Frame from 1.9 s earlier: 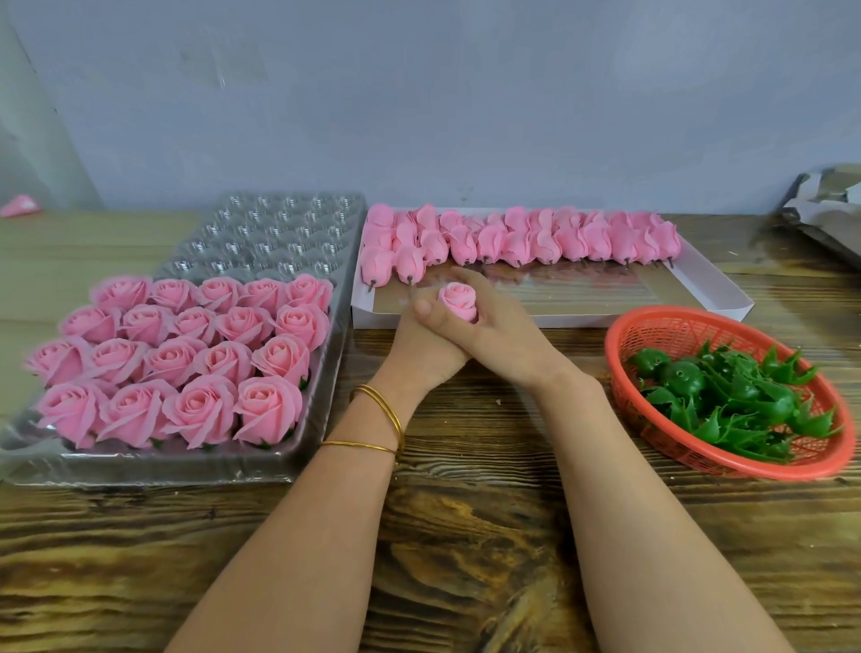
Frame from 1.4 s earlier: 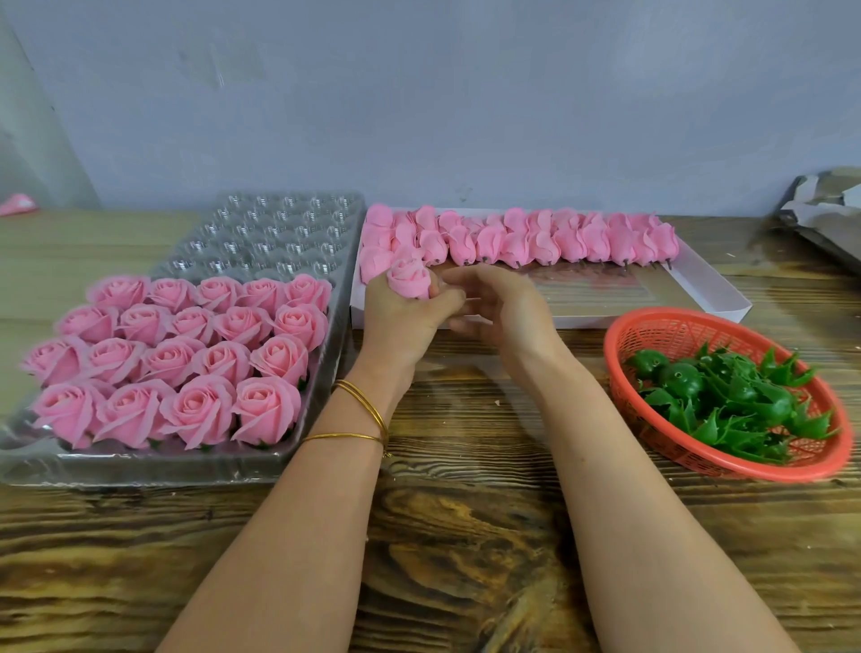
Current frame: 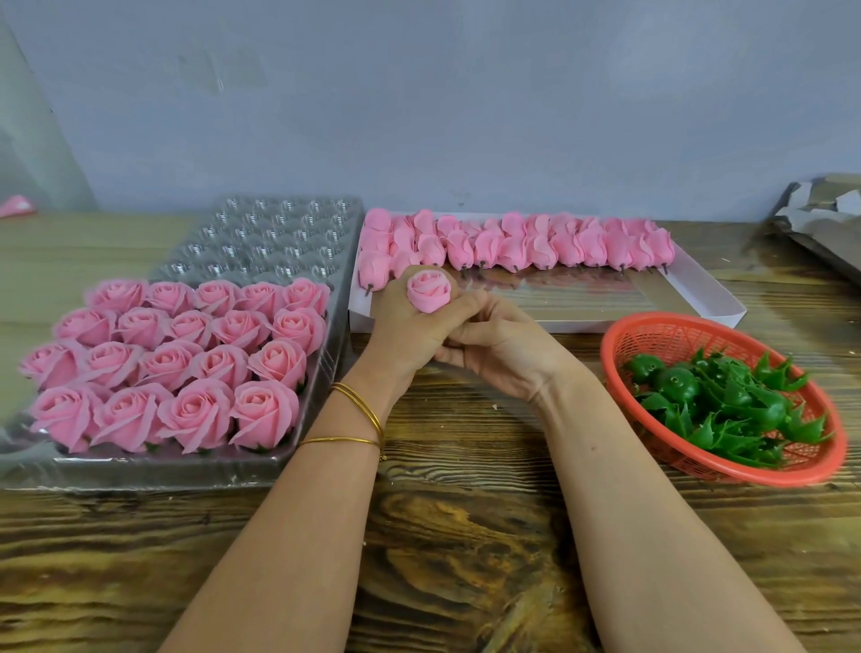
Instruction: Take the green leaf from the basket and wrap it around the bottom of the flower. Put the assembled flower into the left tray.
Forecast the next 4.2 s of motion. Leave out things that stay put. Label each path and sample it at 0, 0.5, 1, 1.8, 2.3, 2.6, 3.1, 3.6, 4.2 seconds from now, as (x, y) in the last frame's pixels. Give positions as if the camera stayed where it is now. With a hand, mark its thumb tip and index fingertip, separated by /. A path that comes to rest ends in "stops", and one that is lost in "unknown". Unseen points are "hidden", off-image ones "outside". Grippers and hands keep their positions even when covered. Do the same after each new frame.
left hand: (481, 299)/(461, 297) (487, 295)/(443, 255) (464, 283)/(448, 251) (429, 288)/(432, 304) (436, 290)/(436, 299) (434, 290)/(439, 308) (419, 244)/(425, 268) (351, 187)/(346, 208) (332, 259)/(308, 276)
right hand: (434, 332)/(417, 307) (436, 334)/(414, 295) (452, 329)/(429, 322) (447, 339)/(419, 315) (444, 342)/(439, 306) (446, 339)/(434, 302) (450, 317)/(443, 294) (445, 327)/(437, 309) (449, 328)/(431, 318)

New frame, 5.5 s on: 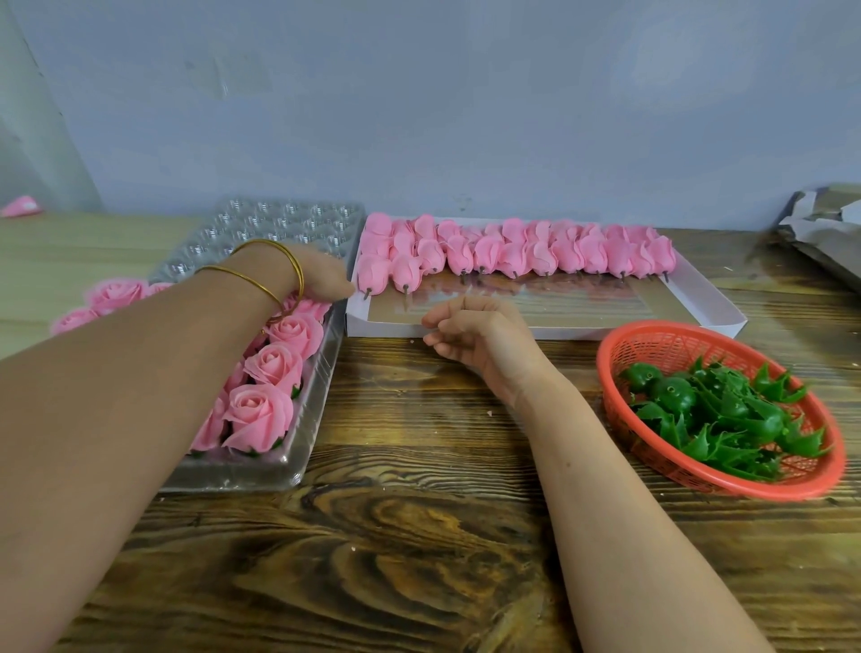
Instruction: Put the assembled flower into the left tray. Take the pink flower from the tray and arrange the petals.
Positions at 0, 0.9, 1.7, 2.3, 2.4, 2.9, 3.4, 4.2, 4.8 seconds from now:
left hand: (352, 274)/(326, 291) (384, 280)/(341, 272) (366, 251)/(347, 254) (399, 261)/(388, 243) (401, 261)/(390, 245) (395, 271)/(392, 256) (392, 267)/(390, 257) (393, 264)/(389, 253) (402, 195)/(399, 182)

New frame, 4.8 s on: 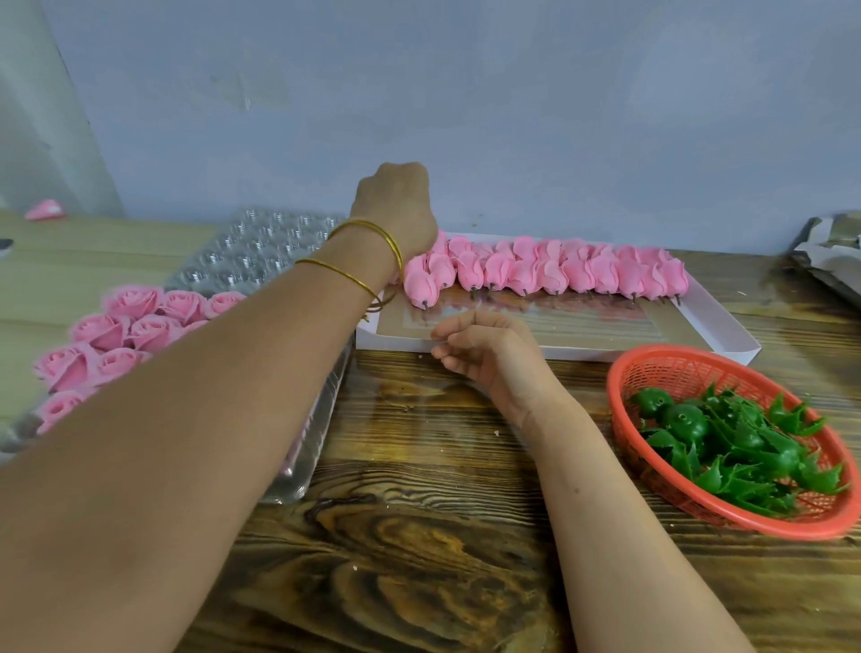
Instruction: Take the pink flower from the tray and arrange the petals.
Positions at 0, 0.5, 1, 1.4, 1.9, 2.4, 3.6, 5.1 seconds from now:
pink artificial rose: hidden (481, 262) (468, 298) (472, 306) (459, 314) (450, 316) (430, 307) (436, 316)
left hand: (415, 212)/(413, 198) (476, 264)/(471, 249) (465, 309)/(460, 303) (472, 320)/(462, 314) (494, 339)/(453, 301) (482, 325)/(465, 309) (478, 312)/(484, 299) (486, 314)/(491, 307)
right hand: (447, 345)/(434, 335) (493, 284)/(493, 286) (465, 310)/(478, 311) (455, 317)/(481, 310) (440, 340)/(467, 302) (436, 342)/(451, 314) (438, 367)/(441, 313) (444, 364)/(448, 309)

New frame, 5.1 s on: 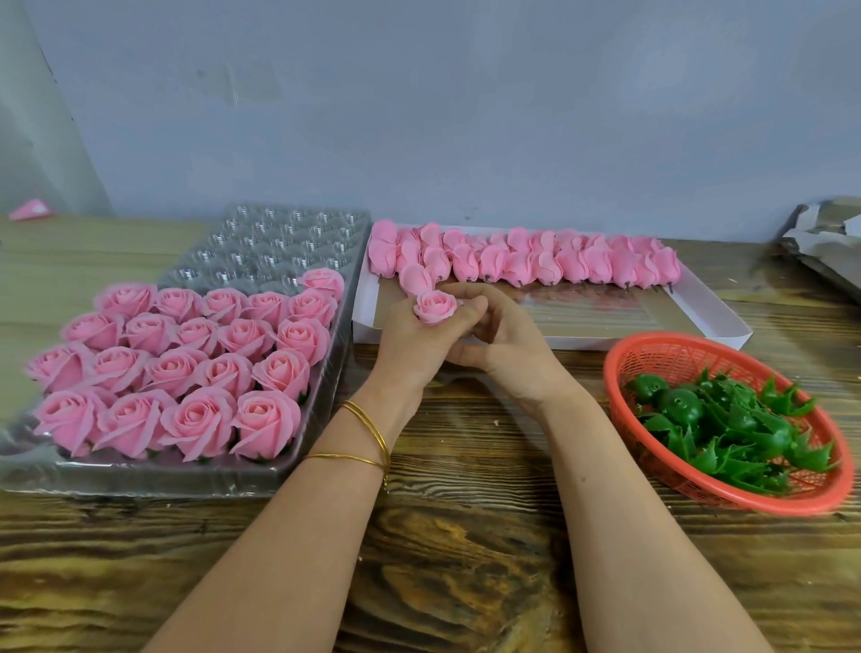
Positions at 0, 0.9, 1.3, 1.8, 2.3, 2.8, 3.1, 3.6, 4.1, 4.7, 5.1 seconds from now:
left hand: (483, 304)/(489, 297) (477, 299)/(490, 302) (479, 306)/(482, 313) (470, 303)/(476, 304) (478, 307)/(467, 324) (469, 306)/(476, 315) (461, 289)/(447, 318) (470, 286)/(460, 313) (471, 290)/(459, 312) (474, 288)/(466, 314) (472, 285)/(458, 317)
right hand: (442, 356)/(445, 301) (438, 357)/(443, 300) (444, 354)/(435, 306) (447, 304)/(435, 301) (437, 320)/(431, 301) (447, 307)/(426, 301) (460, 351)/(435, 311) (425, 360)/(422, 320) (433, 362)/(420, 325) (430, 363)/(419, 321) (428, 363)/(413, 321)

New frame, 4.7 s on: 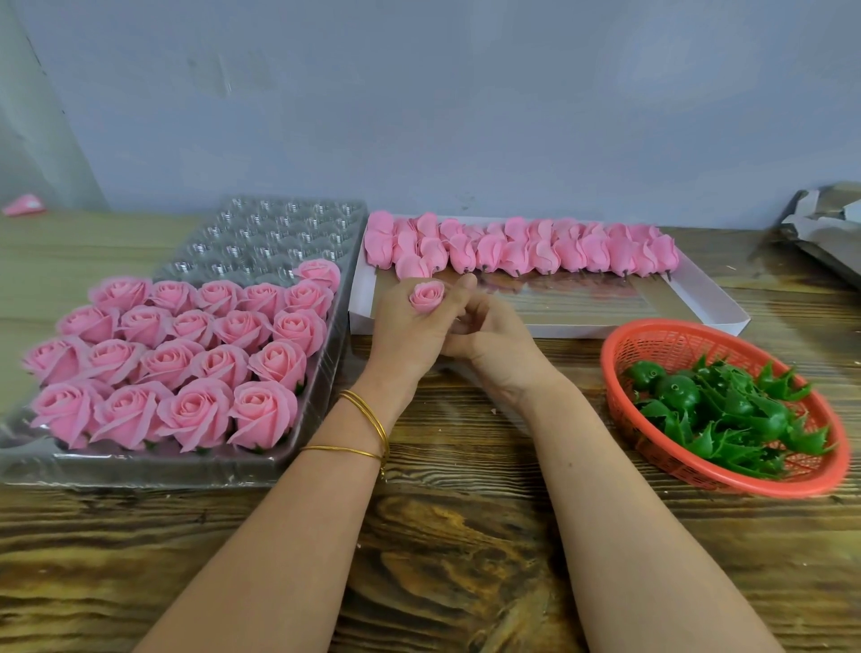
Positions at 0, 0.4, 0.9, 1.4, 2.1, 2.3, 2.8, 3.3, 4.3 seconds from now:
left hand: (471, 277)/(463, 303) (468, 274)/(455, 307) (463, 270)/(460, 301) (461, 273)/(457, 310) (464, 273)/(459, 310) (460, 271)/(453, 312) (455, 262)/(460, 309) (454, 263)/(450, 308) (465, 273)/(467, 299)

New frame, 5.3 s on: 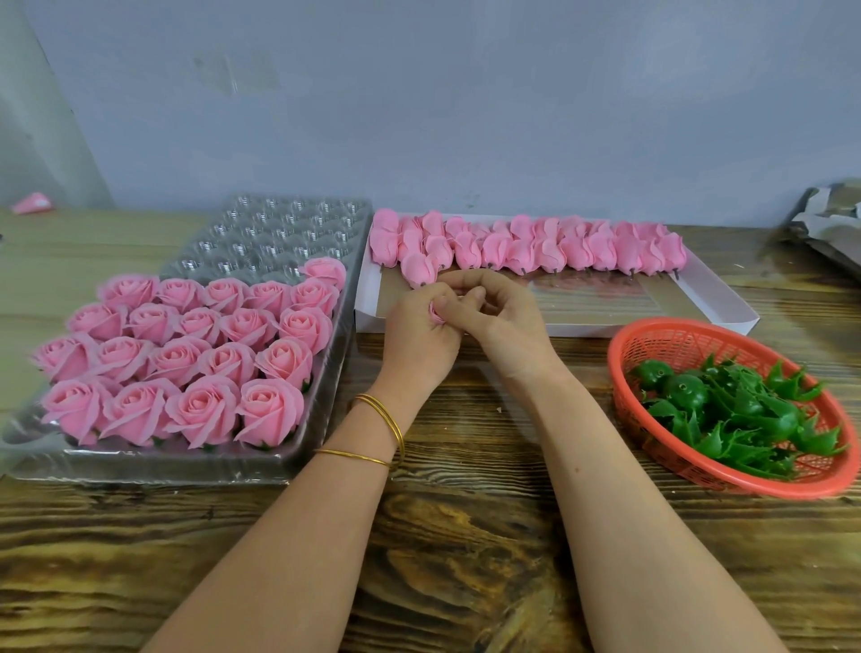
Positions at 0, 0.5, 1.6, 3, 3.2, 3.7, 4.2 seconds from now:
pink artificial rose: (435, 311) (438, 305) (419, 291) stops
left hand: (477, 288)/(467, 321) (462, 284)/(461, 319) (468, 265)/(451, 303) (455, 257)/(453, 303) (458, 260)/(453, 300) (462, 267)/(456, 314) (462, 257)/(454, 293)
right hand: (435, 310)/(439, 287) (460, 286)/(444, 279) (426, 329)/(418, 303) (422, 340)/(427, 310) (422, 338)/(431, 309) (428, 333)/(418, 310) (426, 339)/(430, 314)

